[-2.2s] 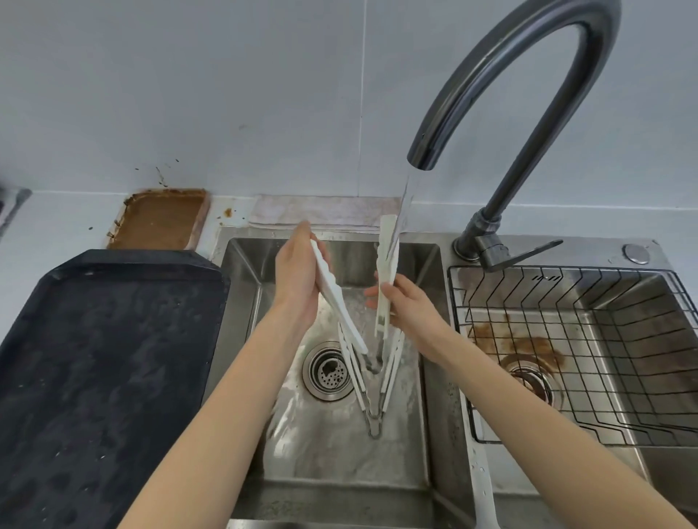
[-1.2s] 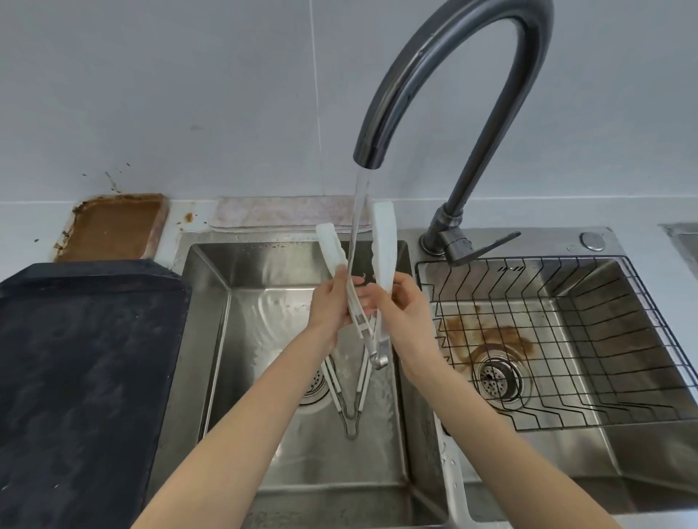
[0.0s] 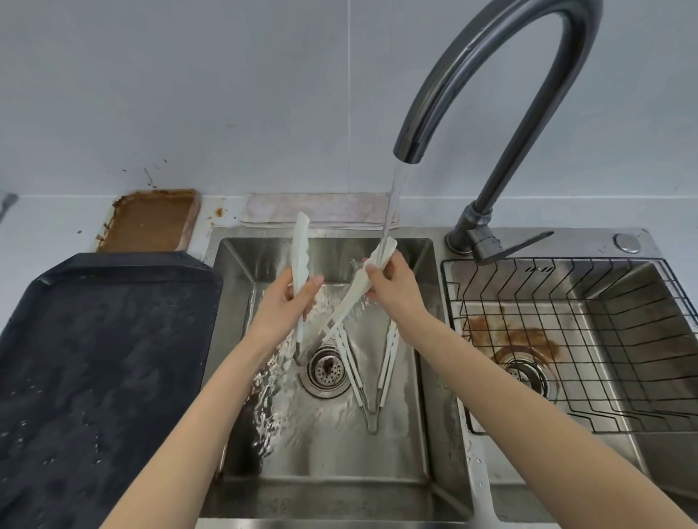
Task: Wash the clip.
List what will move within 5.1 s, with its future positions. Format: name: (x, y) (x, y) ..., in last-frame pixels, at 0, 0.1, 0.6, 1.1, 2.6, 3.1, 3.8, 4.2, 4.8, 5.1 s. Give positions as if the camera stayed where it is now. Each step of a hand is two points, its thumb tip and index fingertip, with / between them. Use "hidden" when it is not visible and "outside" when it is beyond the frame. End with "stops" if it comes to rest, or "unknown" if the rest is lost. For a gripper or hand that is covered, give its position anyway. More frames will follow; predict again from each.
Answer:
white tongs: (330, 292) (326, 298) (356, 323) (383, 322) (370, 370) (369, 368) (365, 370) (366, 350) (380, 310) (389, 304)
nested set of white tongs: (368, 365) (368, 365) (368, 365) (368, 365) (368, 365) (367, 370) (363, 372) (362, 356) (374, 326) (383, 319)
left hand: (318, 273)/(312, 287) (306, 276)/(305, 295) (339, 305)/(349, 320) (368, 302)/(355, 287) (349, 376)/(344, 371) (348, 366)/(331, 368) (356, 374)/(341, 370) (360, 357)/(355, 347) (389, 271)/(382, 271) (403, 263)/(393, 257)
right hand: (367, 264)/(367, 262) (361, 263)/(361, 269) (383, 261)/(383, 251) (410, 288)/(407, 292) (392, 359)/(404, 353) (383, 362)/(407, 353) (366, 373)/(394, 360) (371, 359)/(387, 349) (377, 333)/(368, 327) (382, 329)/(367, 313)

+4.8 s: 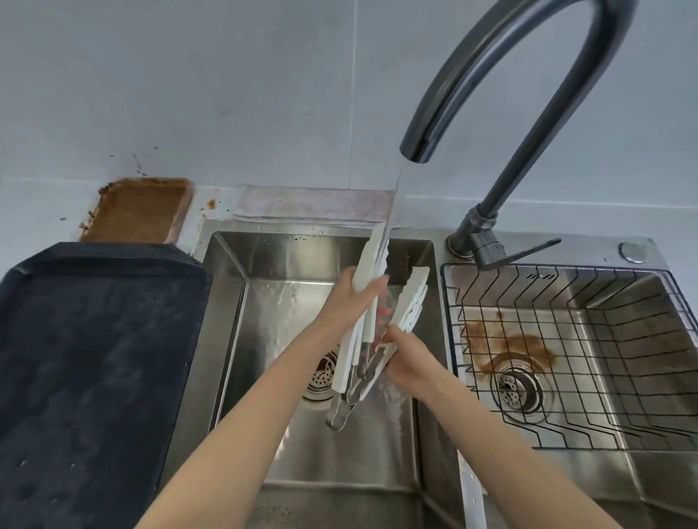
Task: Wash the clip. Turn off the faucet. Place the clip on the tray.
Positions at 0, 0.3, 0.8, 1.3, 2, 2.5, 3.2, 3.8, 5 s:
white tongs: (376, 314) (386, 309) (376, 310) (355, 300) (380, 314) (395, 305) (384, 312) (376, 311) (377, 315)
nested set of white tongs: (371, 333) (379, 326) (373, 329) (352, 319) (379, 334) (391, 328) (386, 345) (378, 344) (377, 342)
left hand: (388, 274)/(380, 273) (403, 266)/(392, 259) (357, 286)/(351, 286) (324, 284)/(331, 290) (368, 291)/(367, 285) (384, 278)/(380, 270) (364, 278)/(363, 278) (354, 279)/(353, 287) (370, 346)/(372, 348)
right hand: (372, 337)/(363, 331) (378, 334)/(363, 316) (380, 325)/(389, 303) (356, 301)/(365, 260) (386, 330)/(389, 321) (403, 319)/(409, 309) (542, 236)/(548, 237) (541, 225)/(537, 221) (380, 337)/(384, 352)

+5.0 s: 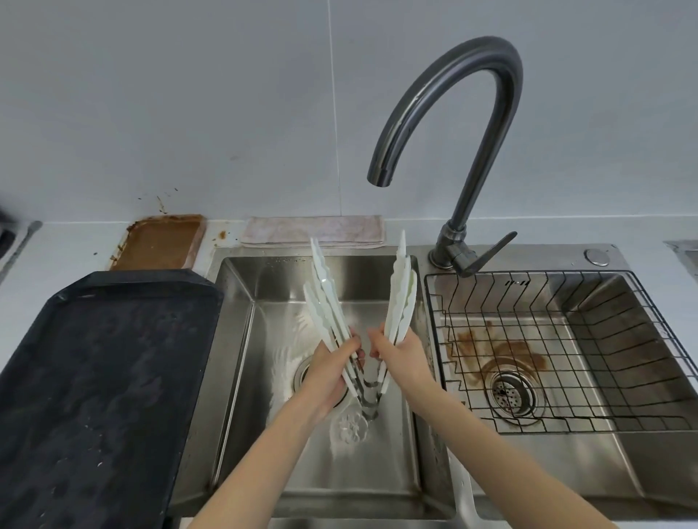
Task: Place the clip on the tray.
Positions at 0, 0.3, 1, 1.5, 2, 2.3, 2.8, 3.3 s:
white tongs: (364, 316) (366, 329) (360, 342) (294, 335) (187, 352) (133, 359) (146, 368) (148, 361)
nested set of white tongs: (363, 336) (365, 343) (358, 362) (292, 360) (185, 375) (130, 383) (142, 388) (144, 389)
left hand: (360, 344)/(361, 345) (360, 352)/(362, 354) (350, 349)/(351, 359) (288, 341)/(291, 352) (169, 348)/(184, 358) (123, 355)/(141, 359) (132, 367)/(130, 394) (124, 361)/(104, 377)
right hand: (368, 336)/(371, 347) (370, 348)/(373, 357) (358, 353)/(362, 364) (303, 346)/(302, 351) (196, 357)/(197, 363) (138, 373)/(146, 375) (148, 375)/(163, 382) (177, 361)/(190, 356)

